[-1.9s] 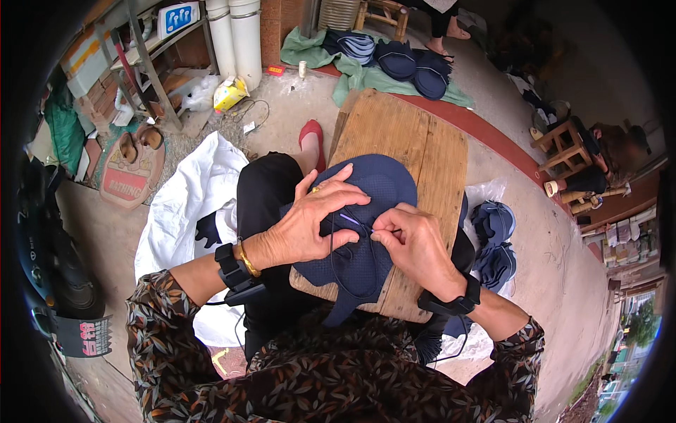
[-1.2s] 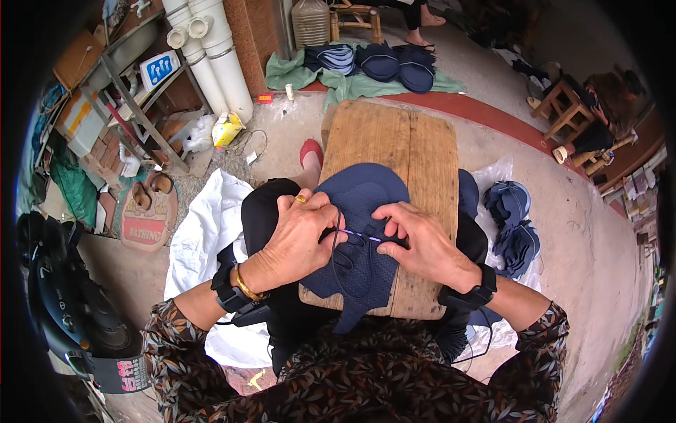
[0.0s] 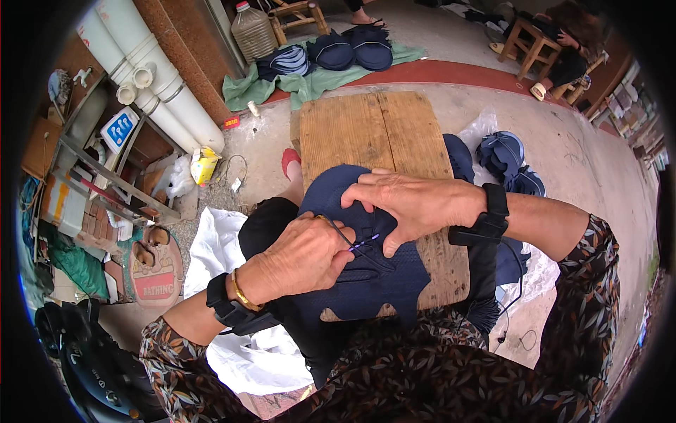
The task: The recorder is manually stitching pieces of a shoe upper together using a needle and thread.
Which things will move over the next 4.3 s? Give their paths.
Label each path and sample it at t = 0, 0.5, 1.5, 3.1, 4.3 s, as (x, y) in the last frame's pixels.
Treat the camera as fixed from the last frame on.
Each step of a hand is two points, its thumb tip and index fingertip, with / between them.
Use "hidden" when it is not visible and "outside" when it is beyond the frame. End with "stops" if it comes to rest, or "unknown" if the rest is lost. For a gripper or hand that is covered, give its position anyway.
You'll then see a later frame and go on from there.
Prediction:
purple lacing needle: (362, 243) (339, 259) hidden hidden hidden
navy shoe upper with lace: (357, 239) (351, 240) (332, 168) (346, 229) (355, 210)
left hand: (338, 255)/(333, 250) (313, 280)/(316, 266) (316, 246)/(319, 252) (245, 269)/(239, 271) (264, 280)/(276, 244)
right hand: (393, 244)/(355, 210) (395, 249)/(353, 213) (348, 239)/(321, 204) (394, 225)/(360, 201) (380, 192)/(365, 185)

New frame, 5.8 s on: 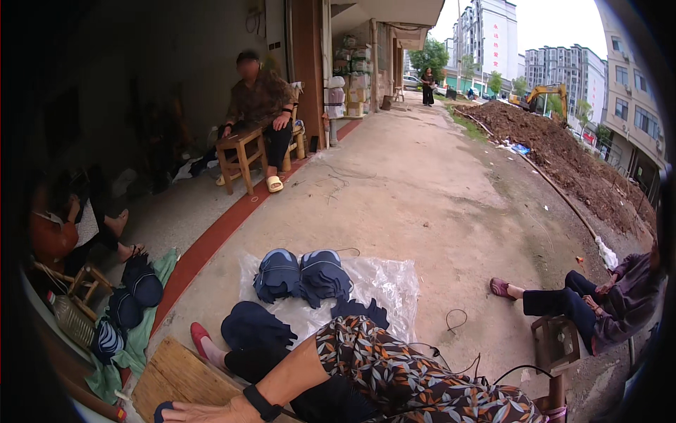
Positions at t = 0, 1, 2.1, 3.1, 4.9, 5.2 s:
navy shoe upper with lace: (164, 413) (165, 412) (165, 420) (165, 420) (165, 420) outside
right hand: outside outside outside outside (220, 412)/(205, 412) outside

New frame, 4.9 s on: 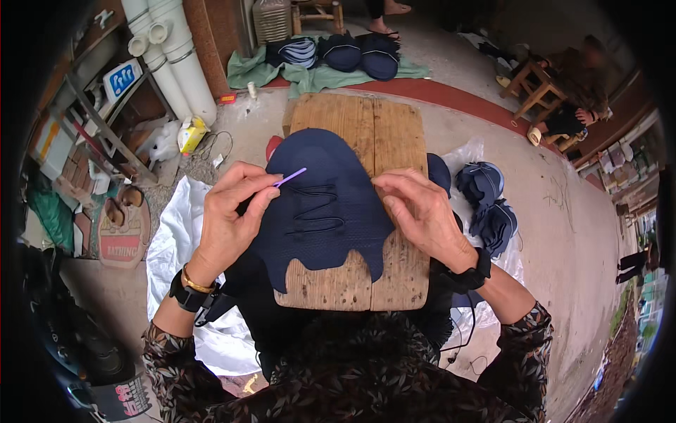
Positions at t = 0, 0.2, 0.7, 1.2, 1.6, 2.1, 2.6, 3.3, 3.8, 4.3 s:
purple lacing needle: (289, 177) (287, 184) (355, 211) (359, 151) (382, 135) (389, 130) (390, 127) (373, 135) stops
navy shoe upper with lace: (319, 203) (301, 205) (354, 197) (346, 218) stops
white woven sack: (188, 264) (188, 264) (188, 264) (188, 264) (205, 292) (219, 297) (199, 309) (205, 303) stops
left hand: (270, 191)/(275, 176) (270, 198)/(273, 181) (333, 226)/(336, 215) (352, 199)/(355, 197) (242, 297)/(224, 285) (308, 354)/(305, 341) (165, 325)/(160, 336) (226, 325)/(217, 312) (227, 334)/(214, 323) (264, 324)/(252, 313)
right hand: (392, 204)/(382, 187) (356, 202)/(341, 177) (402, 194)/(389, 179) (360, 170)/(352, 176) (385, 144)/(387, 158) (391, 144)/(392, 152) (392, 140)/(394, 150) (374, 151)/(382, 162) stops

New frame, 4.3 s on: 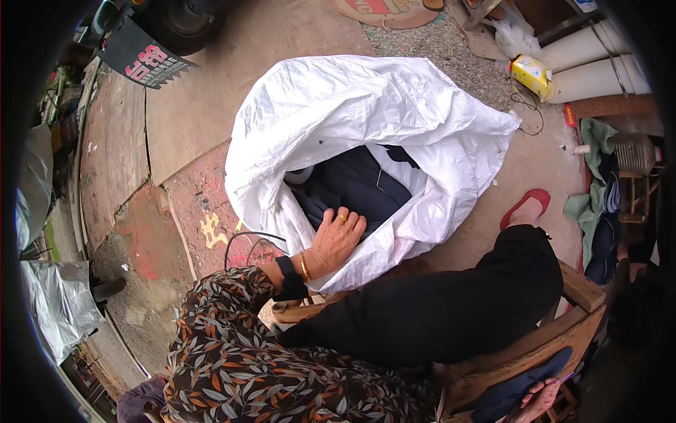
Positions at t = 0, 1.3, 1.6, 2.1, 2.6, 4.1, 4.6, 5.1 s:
white woven sack: (359, 164) (367, 161) (367, 161) (367, 161) (386, 126) (371, 153) stops
left hand: (351, 237)/(361, 218) (355, 238)/(371, 196) (349, 249)/(365, 217) (348, 243)/(362, 218) (492, 58)/(485, 40) (364, 219)/(373, 198) (367, 235)/(362, 231) (375, 235)/(374, 230)

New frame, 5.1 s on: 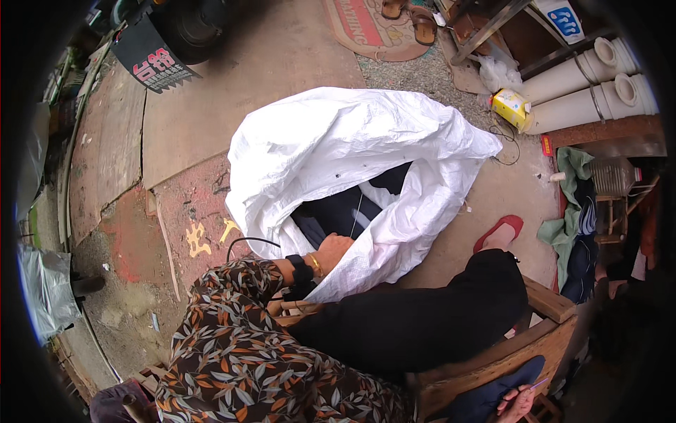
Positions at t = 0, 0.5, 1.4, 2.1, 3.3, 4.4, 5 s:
purple lacing needle: (540, 383) (535, 385) (531, 394) (531, 384) (533, 355) (526, 364) (522, 359)
tied bundle of navy shoe uppers: (338, 217) (347, 215) (349, 209) (327, 212) (588, 297) (569, 368) (542, 364)
left hand: (353, 255)/(352, 251) (389, 158)/(381, 149) (380, 163)/(374, 150) (313, 186)/(330, 153) unknown
right hand: (528, 385)/(517, 389) (524, 389)/(517, 387) (519, 396)/(511, 393) (523, 388)/(512, 389) (522, 363)/(507, 362) (516, 372)/(501, 370) (511, 368)/(498, 368)

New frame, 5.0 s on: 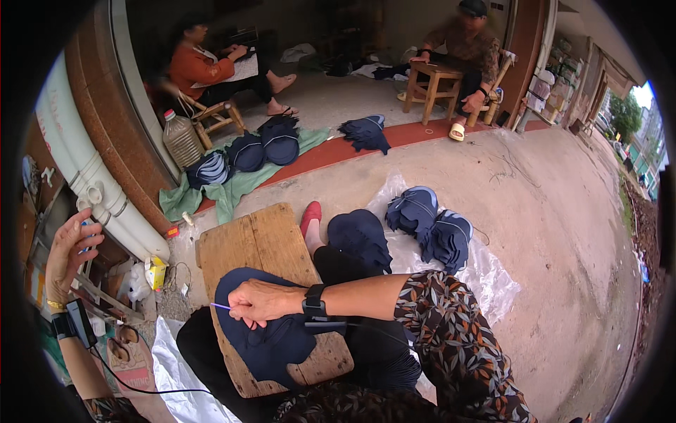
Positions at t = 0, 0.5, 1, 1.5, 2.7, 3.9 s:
purple lacing needle: (222, 307) (244, 283) (256, 270) (269, 255) (252, 278) (215, 324)
tied bundle of navy shoe uppers: hidden hidden outside outside (224, 409) (354, 109)
left hand: (79, 217)/(91, 209) (158, 392)/(173, 389) outside/(193, 420) (224, 419)/outside outside/(215, 419) (142, 201)/(156, 186)
right hand: (233, 313)/(244, 318) (248, 293)/(264, 296) (259, 281)/(276, 283) (272, 267)/(288, 268) (254, 289)/(271, 292) (227, 330)/(242, 334)

